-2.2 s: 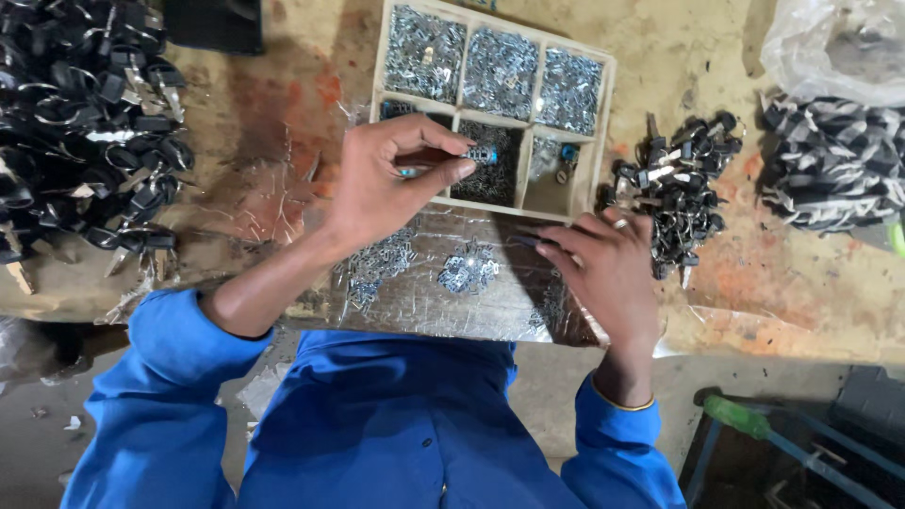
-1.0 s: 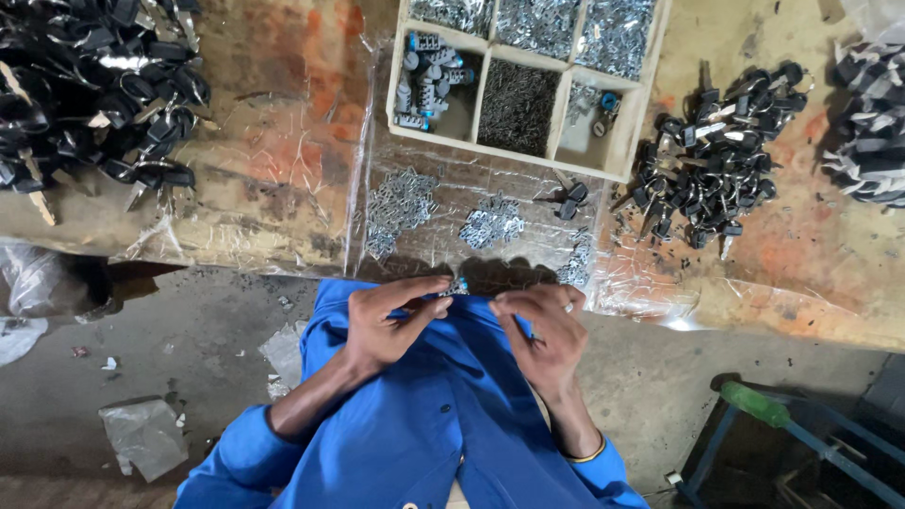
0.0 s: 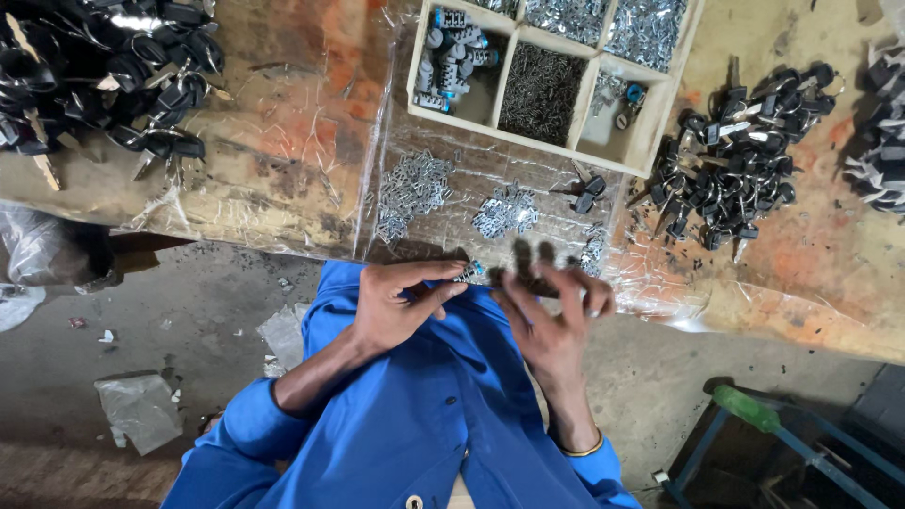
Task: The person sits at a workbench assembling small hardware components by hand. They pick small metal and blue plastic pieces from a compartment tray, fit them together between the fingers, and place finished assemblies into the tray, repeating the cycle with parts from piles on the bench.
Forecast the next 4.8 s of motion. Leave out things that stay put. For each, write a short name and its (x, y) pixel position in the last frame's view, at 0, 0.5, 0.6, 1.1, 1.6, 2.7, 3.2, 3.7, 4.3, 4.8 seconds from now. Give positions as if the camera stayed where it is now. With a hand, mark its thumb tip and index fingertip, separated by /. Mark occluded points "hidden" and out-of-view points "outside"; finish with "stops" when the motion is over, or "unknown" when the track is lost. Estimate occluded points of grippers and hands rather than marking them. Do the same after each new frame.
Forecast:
metal lock cylinder with blue end: (470, 271) (466, 274) (464, 274) (436, 279) (388, 277) (438, 283) (438, 289) (439, 287) (442, 287) (447, 293)
left hand: (455, 290)/(457, 269) (456, 293)/(457, 271) (452, 293)/(454, 273) (422, 300)/(422, 279) (377, 298)/(373, 280) (426, 304)/(426, 281) (425, 305)/(427, 288) (426, 306)/(426, 284) (430, 305)/(430, 283) (433, 311)/(434, 291)
right hand: (498, 297)/(510, 280) (491, 287)/(494, 279) (482, 289)/(487, 277) (449, 285)/(446, 264) (421, 283)/(426, 263) (477, 308)/(479, 298) (450, 307)/(456, 296) (462, 309)/(490, 268) (479, 317)/(481, 309) (451, 312)/(472, 297)

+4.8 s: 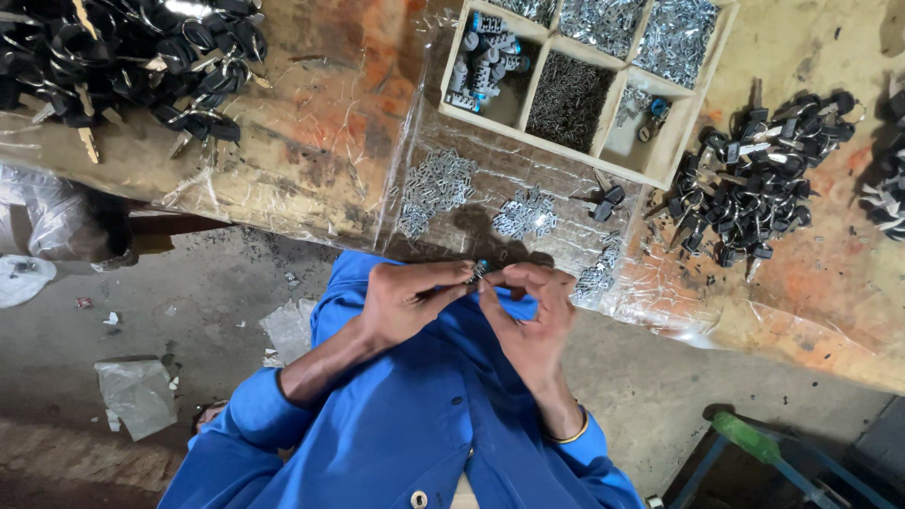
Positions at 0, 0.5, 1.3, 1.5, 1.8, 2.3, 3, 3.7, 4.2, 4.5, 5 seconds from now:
metal lock cylinder with blue end: (477, 271) (494, 273) (479, 273) (473, 275) (470, 277) (476, 270) (468, 277) (467, 280) (467, 287) (471, 304) (474, 295)
pair of black-headed keys: (605, 201) (605, 201) (605, 201) (605, 201) (605, 201) (605, 201) (605, 201) (605, 201) (605, 201) (605, 201) (634, 269)
left hand: (463, 288)/(465, 270) (479, 289)/(481, 268) (465, 289)/(466, 268) (460, 291)/(459, 270) (454, 295)/(458, 278) (460, 289)/(460, 268) (457, 295)/(455, 273) (444, 302)/(447, 288) (446, 306)/(450, 287) (450, 319)/(459, 306) (477, 307)/(476, 279)
right hand: (481, 287)/(502, 274) (572, 269)/(599, 236) (513, 292)/(516, 276) (484, 292)/(492, 267) (473, 298)/(484, 277) (515, 302)/(533, 282) (494, 296)/(502, 282) (466, 306)/(484, 290) (469, 306)/(485, 290) (464, 321)/(476, 291) (610, 276)/(634, 271)

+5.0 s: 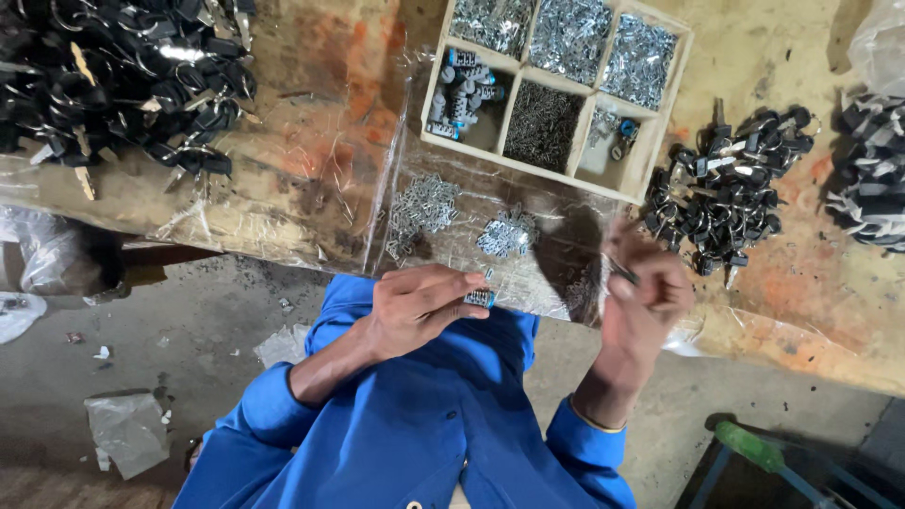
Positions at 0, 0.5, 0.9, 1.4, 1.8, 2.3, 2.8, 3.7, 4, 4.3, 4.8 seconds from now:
metal lock cylinder with blue end: (478, 298) (480, 293) (494, 337) hidden hidden hidden hidden hidden hidden hidden hidden
pair of black-headed keys: (622, 271) (522, 293) (516, 335) hidden hidden hidden hidden hidden hidden hidden hidden
metal lock cylinder with blue end: hidden hidden hidden hidden hidden (529, 82) (546, 64) (534, 52) (532, 48) (530, 56) (539, 45)
pair of black-headed keys: hidden hidden hidden (715, 215) (673, 252) (648, 184) (618, 104) (597, 63) (595, 56) (593, 67) (594, 73)
left hand: (480, 310)/(479, 283) (481, 298)/(481, 281) (486, 338)/(487, 313) (476, 251)/(477, 232) (470, 108)/(464, 94) (522, 91)/(521, 76) (536, 81)/(544, 48) (530, 64)/(523, 44) (529, 62)/(523, 40) (527, 67)/(519, 49) (530, 61)/(521, 40)
right hand: (598, 275)/(619, 269) (527, 304)/(536, 286) (527, 351)/(535, 338) (702, 202)/(719, 197) (658, 259)/(676, 275) (597, 207)/(606, 187) (576, 99)/(579, 83) (552, 48)/(548, 34) (559, 50)/(548, 34) (541, 61)/(537, 35) (562, 65)/(572, 58)

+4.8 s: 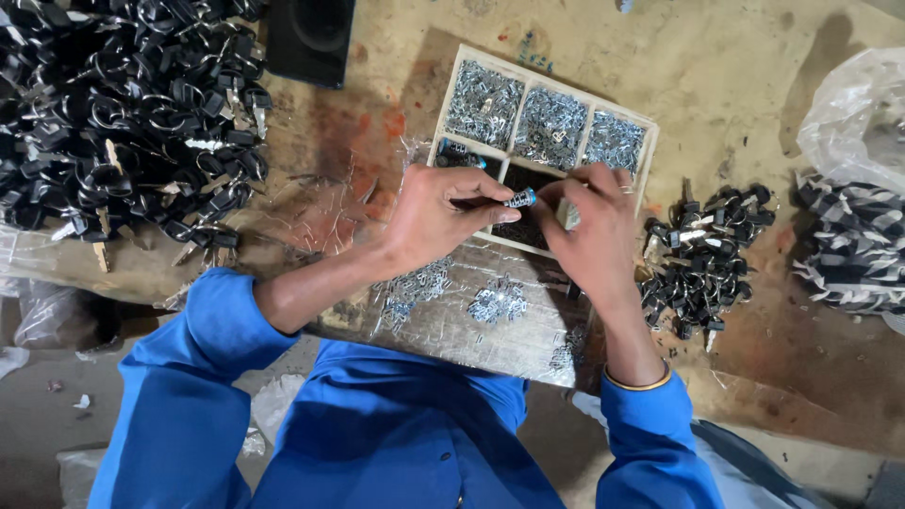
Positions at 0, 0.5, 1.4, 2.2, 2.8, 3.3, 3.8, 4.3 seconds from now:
right hand: (541, 205)/(549, 201) (531, 203)/(528, 195) (518, 211)/(519, 202) (526, 206)/(525, 200) (521, 213)/(521, 199) (527, 207)/(528, 199) stops

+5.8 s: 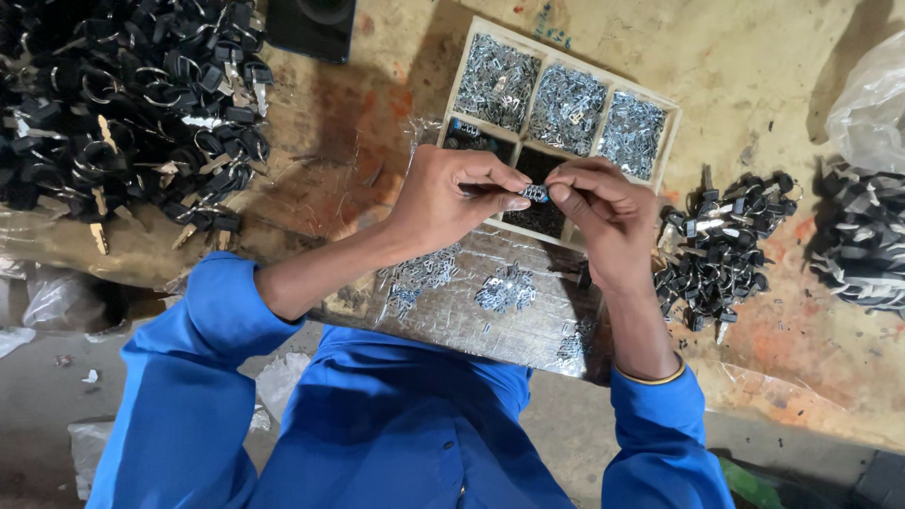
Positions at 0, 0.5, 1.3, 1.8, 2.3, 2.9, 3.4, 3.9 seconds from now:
metal lock cylinder with blue end: (534, 192) (531, 191) (541, 202) (474, 344) (457, 371) (454, 380) stops
left hand: (519, 200)/(519, 185) (516, 199)/(518, 184) (528, 208)/(527, 194) (465, 353)/(466, 331) (448, 387)/(450, 370) (441, 394)/(444, 379) stops
right hand: (554, 194)/(556, 179) (550, 192)/(549, 181) (583, 315)/(591, 288) (532, 383)/(539, 377) (480, 388)/(486, 383) (462, 392)/(474, 382) (473, 394)/(474, 388) (472, 401)/(473, 396)

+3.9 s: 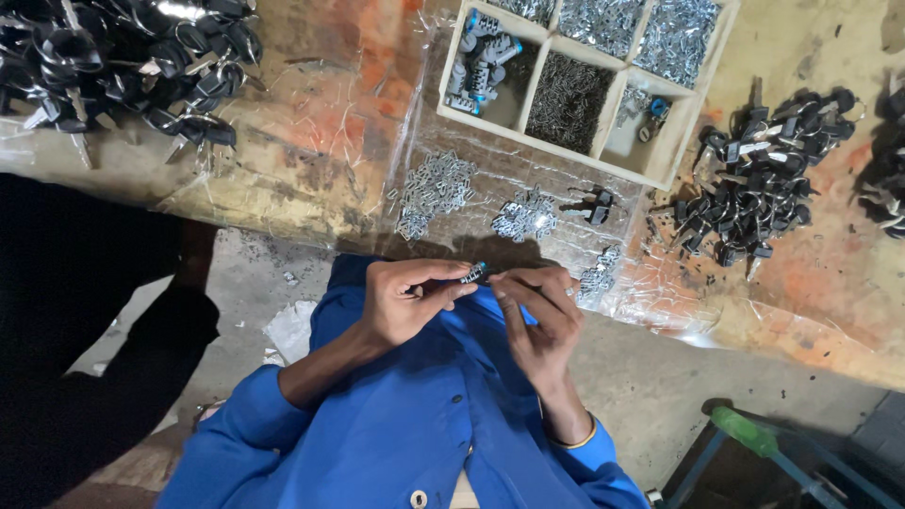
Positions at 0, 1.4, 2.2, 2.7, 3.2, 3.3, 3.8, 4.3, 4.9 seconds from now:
metal lock cylinder with blue end: (472, 273) (473, 273) (464, 275) (460, 270) (457, 271) (458, 271) (434, 264) (456, 268) (471, 273)
left hand: (463, 289)/(464, 269) (463, 291)/(463, 271) (452, 290)/(451, 272) (451, 287)/(449, 268) (449, 288)/(445, 267) (445, 289)/(445, 271) (423, 280)/(418, 264) (445, 283)/(443, 264) (461, 291)/(457, 269)
right hand: (499, 289)/(501, 281) (491, 294)/(494, 285) (485, 285)/(494, 252) (477, 298)/(483, 267) (470, 284)/(484, 278) (464, 287)/(483, 281) (464, 254)/(467, 221) (489, 301)/(496, 292) (485, 289)/(489, 284)

